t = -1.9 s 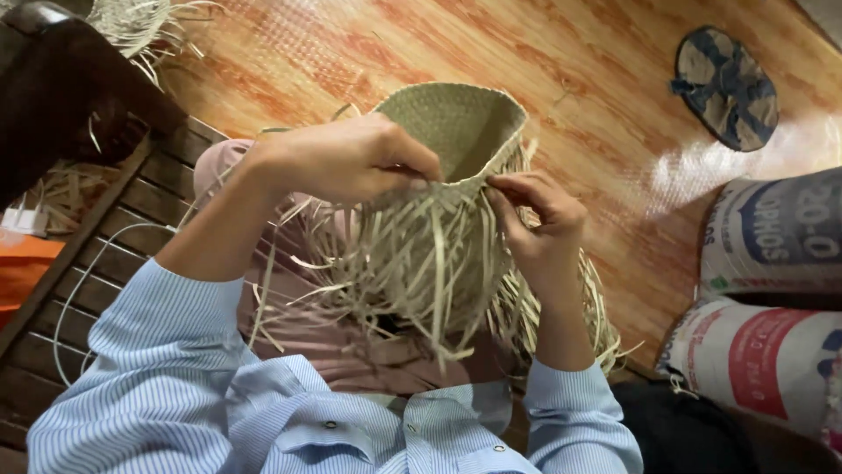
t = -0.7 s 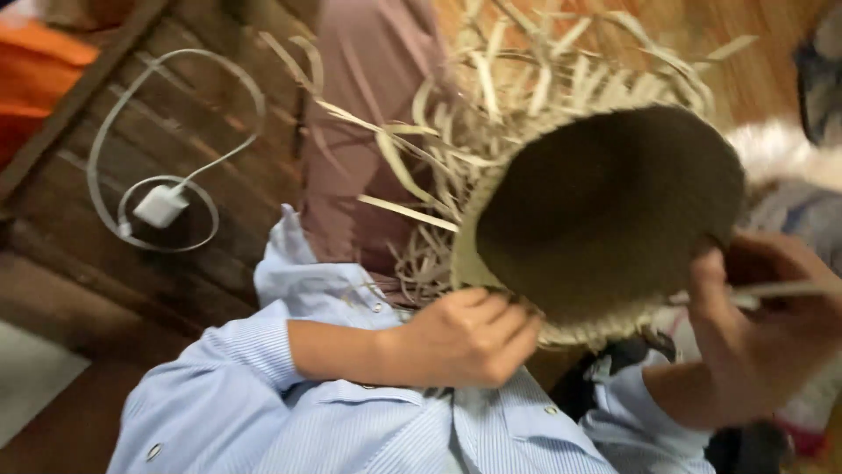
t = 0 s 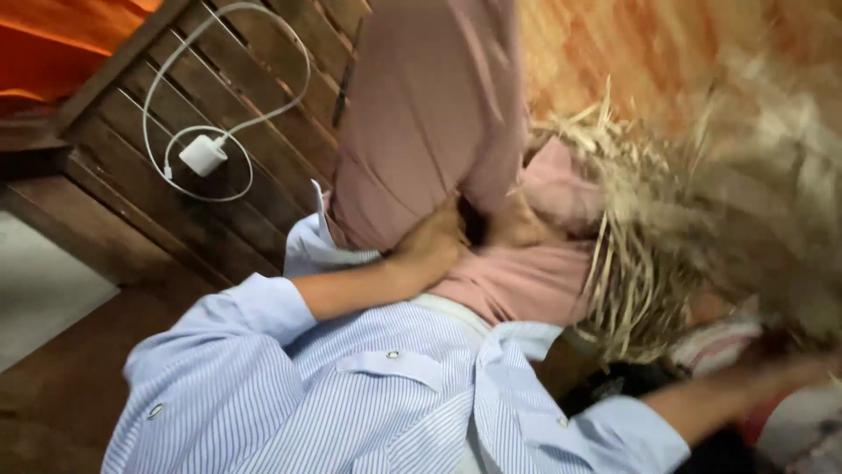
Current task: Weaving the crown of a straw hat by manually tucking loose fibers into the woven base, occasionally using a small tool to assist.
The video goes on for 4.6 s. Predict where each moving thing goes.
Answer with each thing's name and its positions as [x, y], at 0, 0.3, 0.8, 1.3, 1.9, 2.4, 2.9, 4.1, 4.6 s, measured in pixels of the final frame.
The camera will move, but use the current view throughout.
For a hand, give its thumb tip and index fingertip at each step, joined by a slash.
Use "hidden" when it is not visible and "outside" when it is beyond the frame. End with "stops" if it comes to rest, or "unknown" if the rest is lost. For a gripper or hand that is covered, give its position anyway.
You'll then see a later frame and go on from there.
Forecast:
partly woven straw hat: [770, 211] [766, 234] outside [833, 141] outside outside [830, 237] [766, 200] [759, 201]
small black-handled tool: [346, 82] [346, 82] [332, 62] [322, 48] outside outside outside [722, 160] [729, 167]
left hand: [452, 244]/[460, 206] [402, 198]/[405, 189] [340, 77]/[334, 66] [331, 52]/[325, 47] outside outside outside [702, 177]/[794, 167] [730, 173]/[783, 174]
right hand: [805, 310]/[812, 303] [749, 291]/[745, 298] outside outside outside outside outside outside [841, 191]/outside

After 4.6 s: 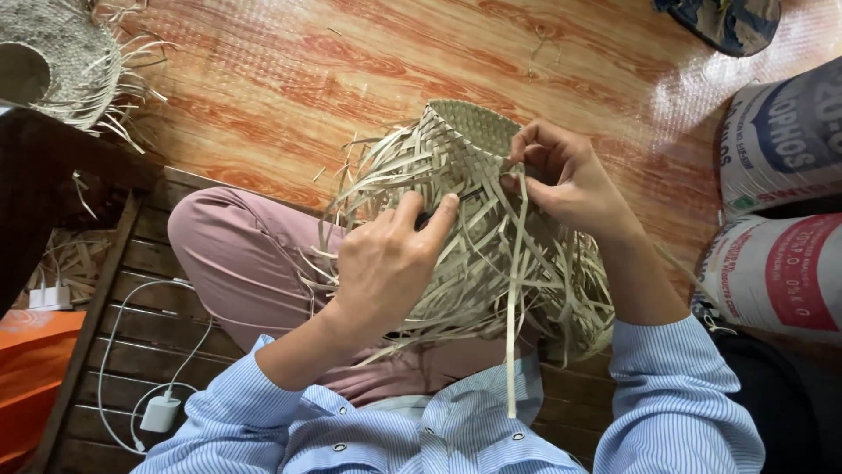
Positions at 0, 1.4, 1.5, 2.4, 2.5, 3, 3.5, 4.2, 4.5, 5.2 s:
partly woven straw hat: [460, 224] [463, 220] [463, 221] [452, 223] [448, 222] [484, 284] [463, 271] [465, 265] [467, 269] [473, 275]
small black-handled tool: [425, 219] [428, 209] [428, 210] [281, 152] [258, 143] [454, 266] [440, 261] [432, 249] stops
left hand: [420, 226]/[448, 206] [435, 217]/[466, 200] [438, 218]/[471, 200] [411, 184]/[423, 173] [297, 145]/[308, 117] [485, 270]/[526, 252] [454, 254]/[468, 235] [442, 247]/[468, 232] [450, 239]/[472, 229] [464, 232]/[483, 225]
right hand: [506, 183]/[509, 158] [523, 180]/[544, 158] [525, 181]/[549, 159] [501, 193]/[517, 161] [512, 194]/[528, 163] [537, 250]/[524, 219] [500, 223]/[504, 191] [503, 217]/[510, 178] [498, 220]/[506, 182] [506, 219]/[521, 180]

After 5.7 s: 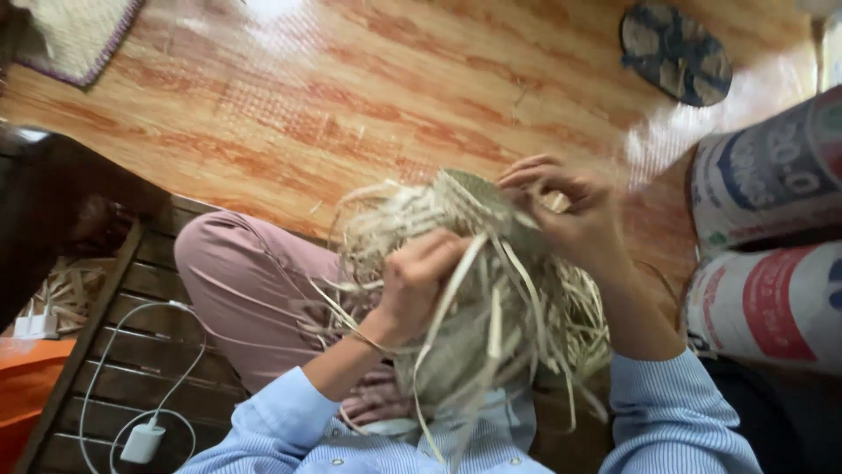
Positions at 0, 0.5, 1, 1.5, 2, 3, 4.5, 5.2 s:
partly woven straw hat: [467, 296] [467, 310] [483, 274] [487, 284] [512, 291] [537, 273] [536, 283] [521, 293]
small black-handled tool: [446, 276] [467, 282] hidden hidden hidden [538, 252] [547, 261] [525, 295]
left hand: [475, 255]/[481, 249] [492, 287]/[503, 273] [523, 229]/[535, 225] [529, 259]/[548, 252] [547, 253]/[563, 239] [563, 249]/[572, 244] [560, 274]/[595, 255] [546, 295]/[576, 279]
right hand: [502, 192]/[501, 187] [669, 96]/[664, 85] [608, 189]/[605, 193] [580, 253]/[571, 250] unknown

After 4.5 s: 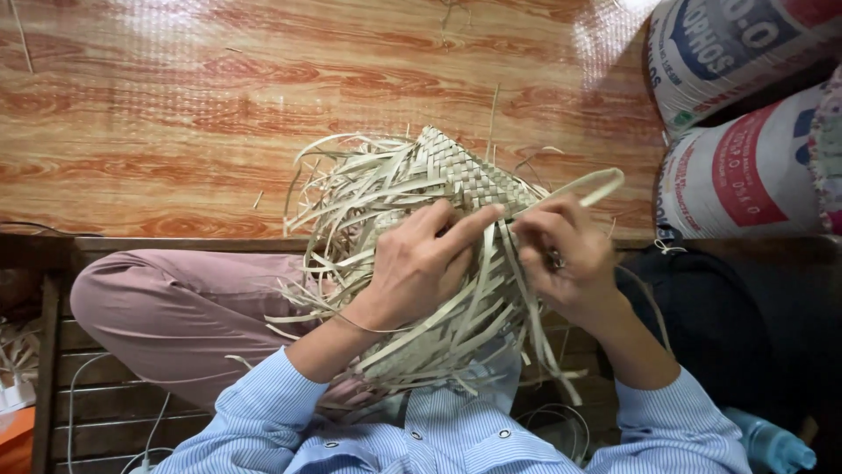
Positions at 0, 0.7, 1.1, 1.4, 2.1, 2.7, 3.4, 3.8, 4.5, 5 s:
partly woven straw hat: [441, 257] [422, 275] [407, 277] [405, 282] [443, 278] [470, 259] [453, 257] [443, 251] [441, 258] [431, 259]
small black-handled tool: [447, 229] [430, 274] [411, 283] [431, 268] [474, 235] hidden hidden hidden hidden [428, 241]
left hand: [467, 239]/[495, 210] [455, 267]/[478, 244] [443, 277]/[453, 259] [439, 262]/[439, 261] [484, 247]/[492, 215] [494, 232]/[510, 223] [469, 245]/[491, 232] [466, 240]/[481, 224] [446, 240]/[467, 226] [433, 237]/[458, 226]
right hand: [518, 235]/[516, 225] [492, 254]/[487, 227] [462, 268]/[454, 254] [460, 276]/[454, 259] [548, 222]/[556, 220] [534, 220]/[546, 217] [514, 224]/[520, 218] [503, 221]/[508, 213] [488, 211]/[500, 212] [485, 216]/[493, 216]

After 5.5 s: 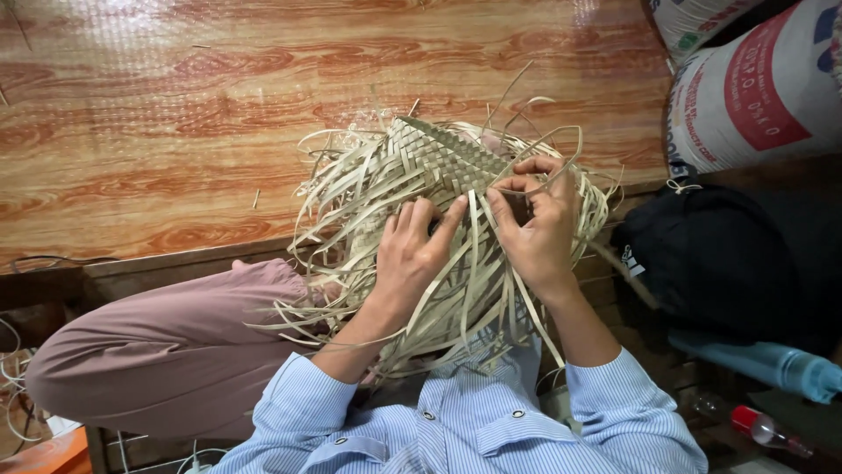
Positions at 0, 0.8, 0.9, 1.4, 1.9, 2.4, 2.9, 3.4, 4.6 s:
partly woven straw hat: [441, 244] [442, 254] [442, 255] [432, 275] [436, 277] [431, 284] [436, 288] [437, 289] [426, 245]
small black-handled tool: [434, 225] [432, 236] [428, 235] [429, 188] [435, 191] [430, 196] [431, 202] [429, 203] hidden
left hand: [437, 221]/[461, 205] [435, 227]/[457, 216] [435, 228]/[454, 217] [454, 196]/[452, 160] [456, 204]/[452, 205] [466, 210]/[457, 219] [457, 227]/[451, 231] [465, 224]/[466, 228] [435, 221]/[434, 216]
right hand: [492, 190]/[501, 195] [485, 204]/[490, 200] [484, 203]/[488, 199] [467, 214]/[474, 208] [466, 217]/[475, 210] [470, 221]/[479, 219] [458, 232]/[472, 230] [455, 237]/[465, 235] [475, 198]/[504, 141]

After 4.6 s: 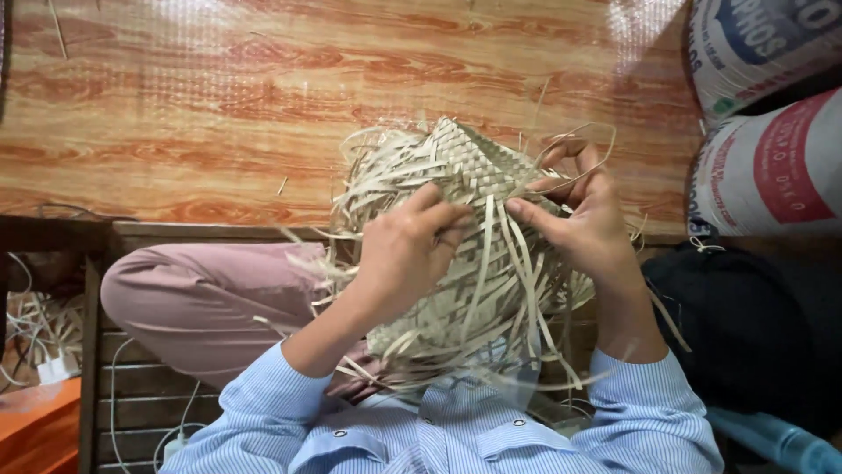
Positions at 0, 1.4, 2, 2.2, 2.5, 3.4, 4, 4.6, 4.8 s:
partly woven straw hat: [454, 250] [464, 250] [460, 248] [462, 248] [461, 244] [401, 258] [212, 153] [266, 89] [232, 120]
small black-handled tool: hidden [341, 244] [327, 241] [295, 250] [223, 225] [339, 276] outside [144, 311] [176, 300]
left hand: [467, 229]/[466, 223] [361, 268]/[351, 265] [343, 259]/[338, 255] [327, 250]/[330, 246] [251, 199]/[256, 203] [392, 263]/[377, 254] outside [79, 316]/[70, 310] [185, 293]/[170, 274]
right hand: [508, 213]/[544, 165] [534, 218]/[540, 197] [537, 215]/[539, 197] [542, 212]/[554, 192] [542, 223]/[545, 183] [421, 315]/[417, 263] [308, 125]/[322, 147] [335, 63]/[338, 66] [286, 122]/[297, 144]

